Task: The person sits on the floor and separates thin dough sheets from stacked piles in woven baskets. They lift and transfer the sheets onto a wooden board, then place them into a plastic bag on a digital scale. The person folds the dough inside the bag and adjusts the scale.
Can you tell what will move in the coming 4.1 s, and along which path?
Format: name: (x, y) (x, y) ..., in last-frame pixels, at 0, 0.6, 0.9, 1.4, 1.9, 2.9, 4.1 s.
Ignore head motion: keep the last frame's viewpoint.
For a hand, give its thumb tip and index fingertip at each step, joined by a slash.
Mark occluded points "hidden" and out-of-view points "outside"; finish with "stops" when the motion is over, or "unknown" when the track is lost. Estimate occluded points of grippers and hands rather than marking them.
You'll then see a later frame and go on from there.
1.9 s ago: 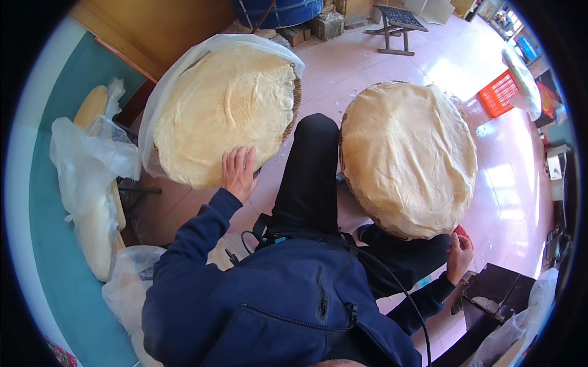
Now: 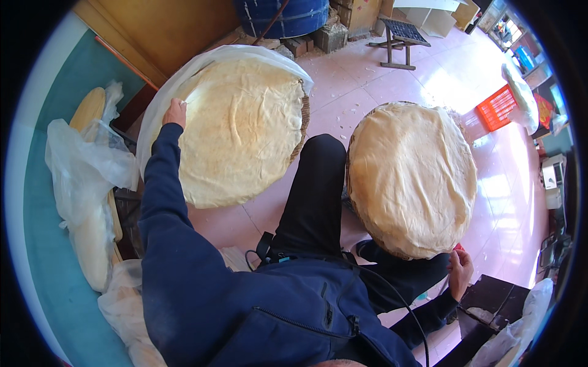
thin round dough sheet: (237, 131) (239, 126) (238, 128) (240, 133) (240, 132) (234, 143) (338, 145)
left hand: (184, 103)/(178, 103) (194, 95)/(192, 97) (192, 88)/(192, 87) (207, 88)/(203, 85) (215, 88)/(211, 84) (201, 162)/(196, 153) unknown
right hand: (456, 252)/(454, 252) (452, 251)/(450, 251) (451, 253)/(450, 253) (449, 257)/(449, 256) (448, 255)/(447, 252) (312, 188)/(316, 157) (465, 220)/(471, 190)

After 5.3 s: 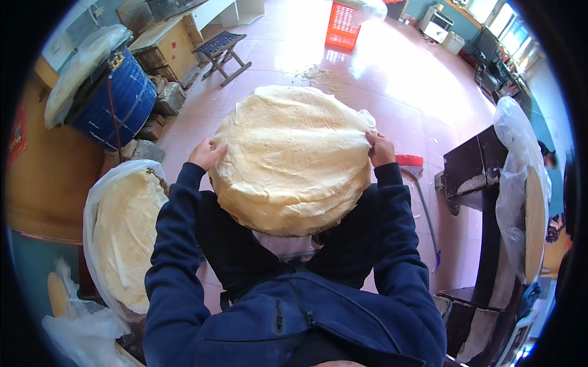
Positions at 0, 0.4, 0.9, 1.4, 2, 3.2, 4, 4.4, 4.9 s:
thin round dough sheet: (127, 237) (127, 237) (127, 237) (126, 248) (126, 249) (135, 239) (93, 222) (69, 201) (54, 168)
left hand: (225, 145)/(211, 141) (255, 200)/(257, 179) (271, 213)/(269, 184) (172, 238)/(159, 230) (172, 244)/(167, 242) (126, 213)/(122, 213) (64, 213)/(63, 213) (23, 168)/(24, 176) unknown
right hand: (367, 131)/(365, 129) (364, 140)/(363, 139) (344, 157)/(354, 135) (355, 166)/(362, 151) (359, 171)/(363, 159) (358, 171)/(362, 160) (350, 170)/(353, 158) (330, 172)/(332, 158) (171, 190)/(160, 140)

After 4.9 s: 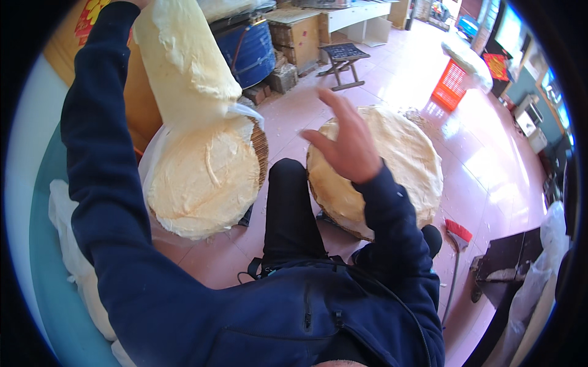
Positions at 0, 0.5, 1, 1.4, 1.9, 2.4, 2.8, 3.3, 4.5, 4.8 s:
thin round dough sheet: (184, 60) (308, 93) (380, 65) (384, 163) (384, 168) (381, 167) (379, 168) (377, 167) (368, 167) (368, 167)
thin round dough sheet: (202, 179) (202, 179) (202, 179) (202, 179) (202, 179) (202, 179) (202, 179) (202, 179) (203, 166) (203, 166)
left hand: outside outside outside (362, 204)/(369, 202) (358, 230)/(367, 229) (334, 144)/(331, 133) (331, 144)/(330, 141) (323, 131)/(321, 129) (215, 188)/(212, 186) (214, 181)/(210, 182)
right hand: (309, 131)/(323, 91) (362, 83)/(363, 70) (446, 24)/(447, 24) (435, 191)/(430, 185) (430, 200)/(428, 194) (414, 208)/(418, 198) (408, 209)/(413, 201) stops

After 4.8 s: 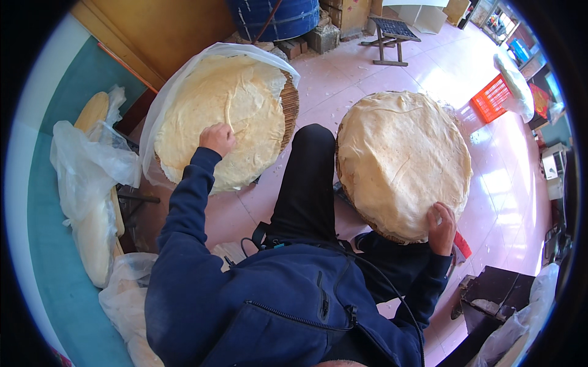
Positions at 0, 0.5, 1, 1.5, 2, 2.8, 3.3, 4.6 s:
thin round dough sheet: (222, 117) (216, 90) (186, 64) (155, 46) (150, 34) (428, 82) (450, 120) (441, 167)
left hand: (231, 133)/(227, 133) (190, 76)/(186, 74) (161, 32)/(157, 32) outside unknown
right hand: (433, 214)/(437, 206) (344, 184)/(344, 169) (249, 171)/(248, 147) (250, 168)/(250, 147) (267, 95)/(280, 65) (411, 182)/(417, 161) (546, 133)/(547, 135) (437, 209)/(436, 208)

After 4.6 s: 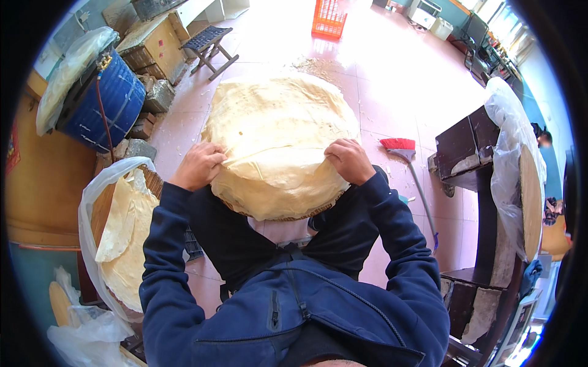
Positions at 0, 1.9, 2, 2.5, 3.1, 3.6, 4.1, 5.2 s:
thin round dough sheet: (280, 133) (258, 71) (271, 86) (310, 82) (323, 91) (329, 50) (270, 95) (281, 134)
left hand: (218, 162)/(223, 155) outside outside (297, 23)/outside (282, 95)/(280, 88) outside (232, 140)/(237, 135) (224, 134)/(218, 117)
right hand: (331, 155)/(330, 154) (287, 20)/outside (294, 8)/outside (342, 15)/(330, 5) outside outside (360, 93)/(359, 89) (356, 158)/(360, 142)

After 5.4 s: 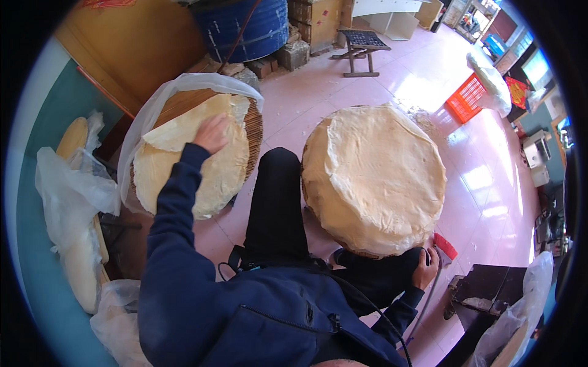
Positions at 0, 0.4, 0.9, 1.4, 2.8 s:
thin round dough sheet: (198, 161) (194, 159) (194, 145) (179, 154) (162, 145)
left hand: (225, 134)/(228, 120) (186, 136)/(187, 132) (160, 71)/(156, 71) (230, 198)/(230, 178) (166, 141)/(164, 143)
right hand: (424, 251)/(430, 249) (420, 247)/(424, 245) (418, 227)/(421, 222) (370, 231)/(372, 225) (223, 181)/(223, 183)

